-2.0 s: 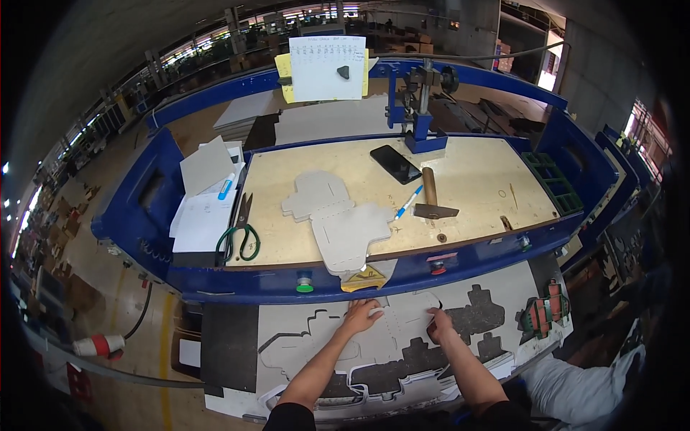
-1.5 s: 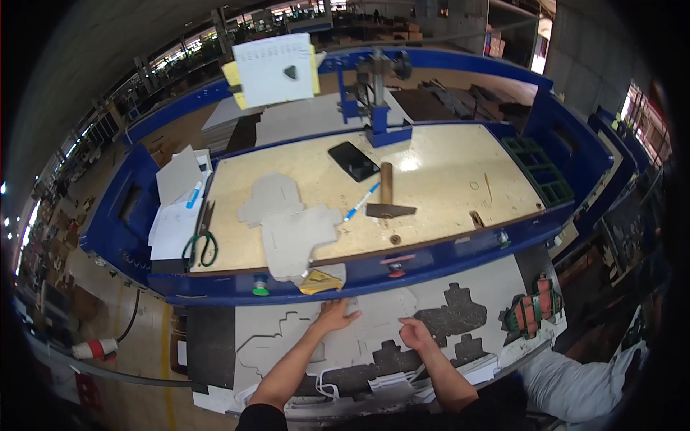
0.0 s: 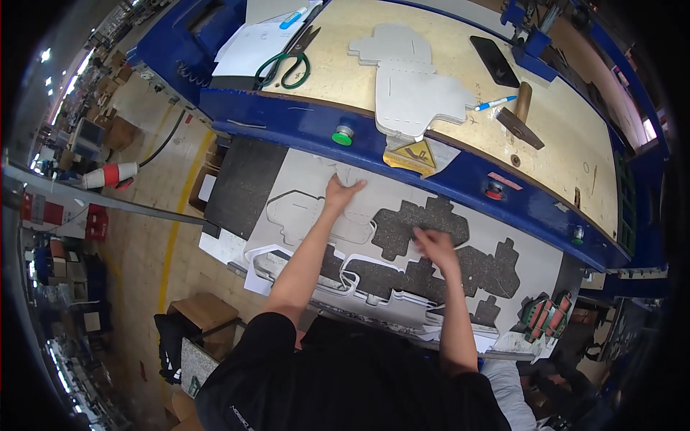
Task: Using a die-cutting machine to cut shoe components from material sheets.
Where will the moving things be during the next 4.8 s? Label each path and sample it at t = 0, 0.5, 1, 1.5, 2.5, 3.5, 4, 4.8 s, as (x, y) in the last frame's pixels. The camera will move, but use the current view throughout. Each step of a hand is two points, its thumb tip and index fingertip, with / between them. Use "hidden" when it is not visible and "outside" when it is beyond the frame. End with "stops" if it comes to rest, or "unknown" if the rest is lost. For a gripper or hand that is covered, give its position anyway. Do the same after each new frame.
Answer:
stack of grey die-cut pieces: (313, 219) (310, 211) (311, 213) (294, 219) (365, 225) (421, 259) (428, 194) (415, 81)
left hand: (358, 180)/(347, 174) (328, 230)/(326, 233) (325, 227)/(332, 235) (328, 234)/(331, 225) (328, 199)/(317, 171) (386, 248)/(383, 226) (375, 193)/(329, 155) (408, 80)/(381, 92)
right hand: (419, 232)/(420, 241) (367, 229)/(378, 214) (364, 221)/(364, 219) (349, 222)/(355, 201) (414, 237)/(425, 225) (445, 279)/(462, 272) (451, 239)/(456, 234) (407, 314)/(401, 316)

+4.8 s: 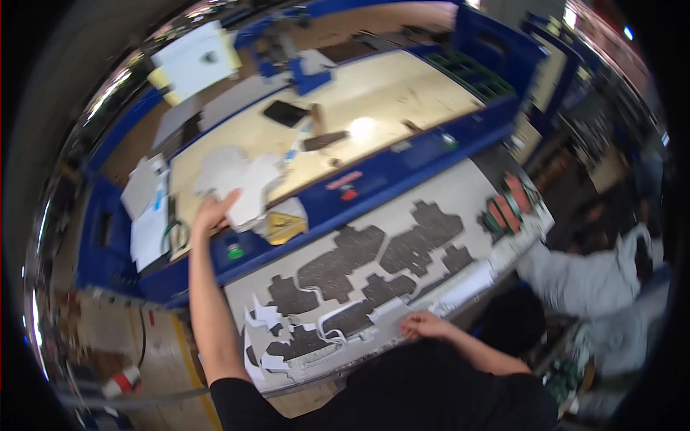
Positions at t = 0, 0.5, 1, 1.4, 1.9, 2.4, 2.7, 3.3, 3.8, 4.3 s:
green and red cutting die: (509, 206) (512, 208) (505, 211) (505, 209) (474, 201) (465, 197) (465, 197) (465, 192) (467, 192) (471, 190)
large grey material sheets: (377, 221) (377, 221) (384, 232) (380, 234) (386, 242) (390, 236) stops
left hand: (237, 189)/(231, 210) (375, 237)/(365, 229) (400, 250)/(388, 247) (383, 238)/(373, 249) (396, 264)/(387, 273) (461, 241)/(447, 217) (452, 243)/(440, 219) (449, 240)/(439, 216) (448, 242)/(435, 216) (447, 240)/(433, 222)
right hand: (401, 322)/(399, 327) (513, 235)/(506, 202) (525, 224)/(504, 195) (523, 220)/(501, 192) (463, 210)/(471, 184) (479, 208)/(484, 191) (486, 221)/(485, 201) stops

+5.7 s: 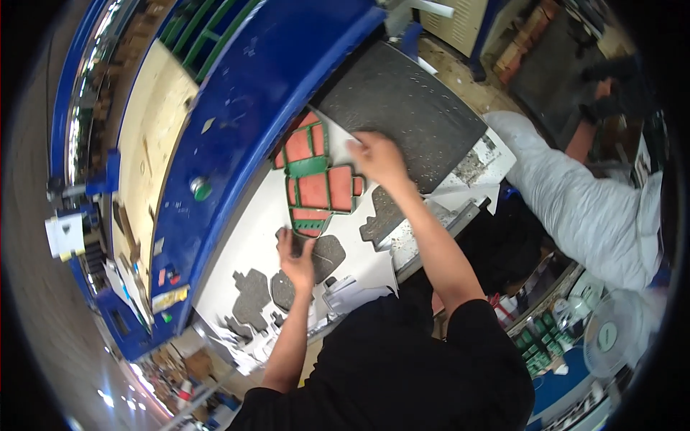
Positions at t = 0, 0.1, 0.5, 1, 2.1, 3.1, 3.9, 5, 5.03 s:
green and red cutting die: (310, 175) (310, 175) (310, 175) (310, 175) (321, 197) (261, 207) stops
large grey material sheets: (259, 237) (259, 237) (269, 240) (270, 256) (277, 255) (280, 240) (266, 250) stops
dark sliding cutting table: (313, 232) (313, 232) (313, 232) (313, 232) (313, 232) (313, 232) (305, 236) (286, 220) (286, 220)
left hand: (309, 240)/(287, 233) (281, 251)/(263, 249) (278, 259)/(275, 270) (291, 265)/(292, 276) (346, 248)/(324, 220) (313, 273)/(293, 260) (363, 280)/(357, 270) (325, 256)/(310, 249) (325, 257)/(309, 249)
right hand: (353, 150)/(358, 142) (382, 156)/(386, 145) (404, 168)/(416, 170) (430, 177)/(437, 187) (393, 194)/(400, 185) (429, 187)/(441, 193) (268, 167)/(286, 159) (348, 209)/(347, 195) (348, 209)/(347, 195)

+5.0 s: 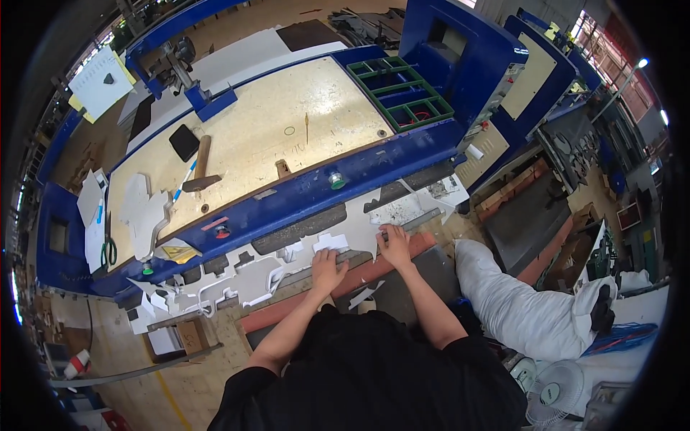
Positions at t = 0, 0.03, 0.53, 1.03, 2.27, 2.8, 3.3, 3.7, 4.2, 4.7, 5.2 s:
green and red cutting die: (358, 198) (358, 198) (358, 198) (358, 198) (374, 209) (417, 227) (422, 229) (430, 222) (425, 244) (429, 259) (408, 247)
stack of grey die-cut pieces: hidden hidden hidden hidden (366, 222) (375, 224) (377, 221) (379, 216) (376, 227) (393, 227) (148, 189)
dark sliding cutting table: (307, 237) (307, 237) (303, 234) (304, 254) (313, 278) stops
left hand: (346, 263)/(337, 254) (346, 263)/(336, 255) (347, 263)/(335, 251) (350, 282)/(342, 276) (346, 245)/(346, 233) (357, 247)/(350, 250) (367, 242)/(353, 244) (364, 227)/(360, 231) (342, 234)/(349, 230) (358, 237)/(362, 233) (138, 203)/(141, 206)
right hand: (378, 238)/(381, 229) (378, 238)/(381, 229) (376, 232)/(382, 226) (394, 251)/(401, 240) (388, 207)/(401, 209) (446, 225)/(419, 227) (451, 233)/(421, 232) (452, 220)/(434, 227) (445, 234)/(435, 230) (442, 228)/(431, 228) (433, 229)/(426, 227)

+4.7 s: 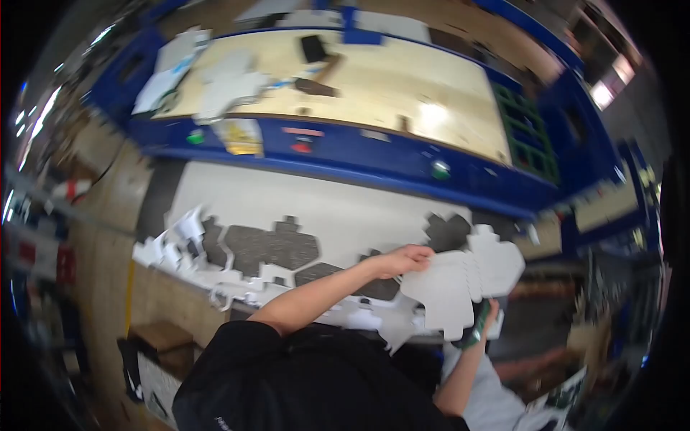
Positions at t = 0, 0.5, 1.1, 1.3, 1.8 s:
green and red cutting die: (474, 326) (473, 301) (294, 246) (249, 212) (212, 194)
large grey material sheets: (329, 226) (329, 226) (273, 218) (239, 214) (276, 215)
stack of grey die-cut pieces: (461, 275) (227, 73) (251, 79) stops
left hand: (428, 265)/(433, 263) (207, 82)/(208, 87) (211, 232)/(207, 225) (220, 264)/(218, 262) (176, 219)/(178, 217)
right hand: (493, 299)/(482, 292) (487, 296)/(481, 289) (297, 257)/(301, 238) (247, 227)/(247, 205) (229, 215)/(224, 181)

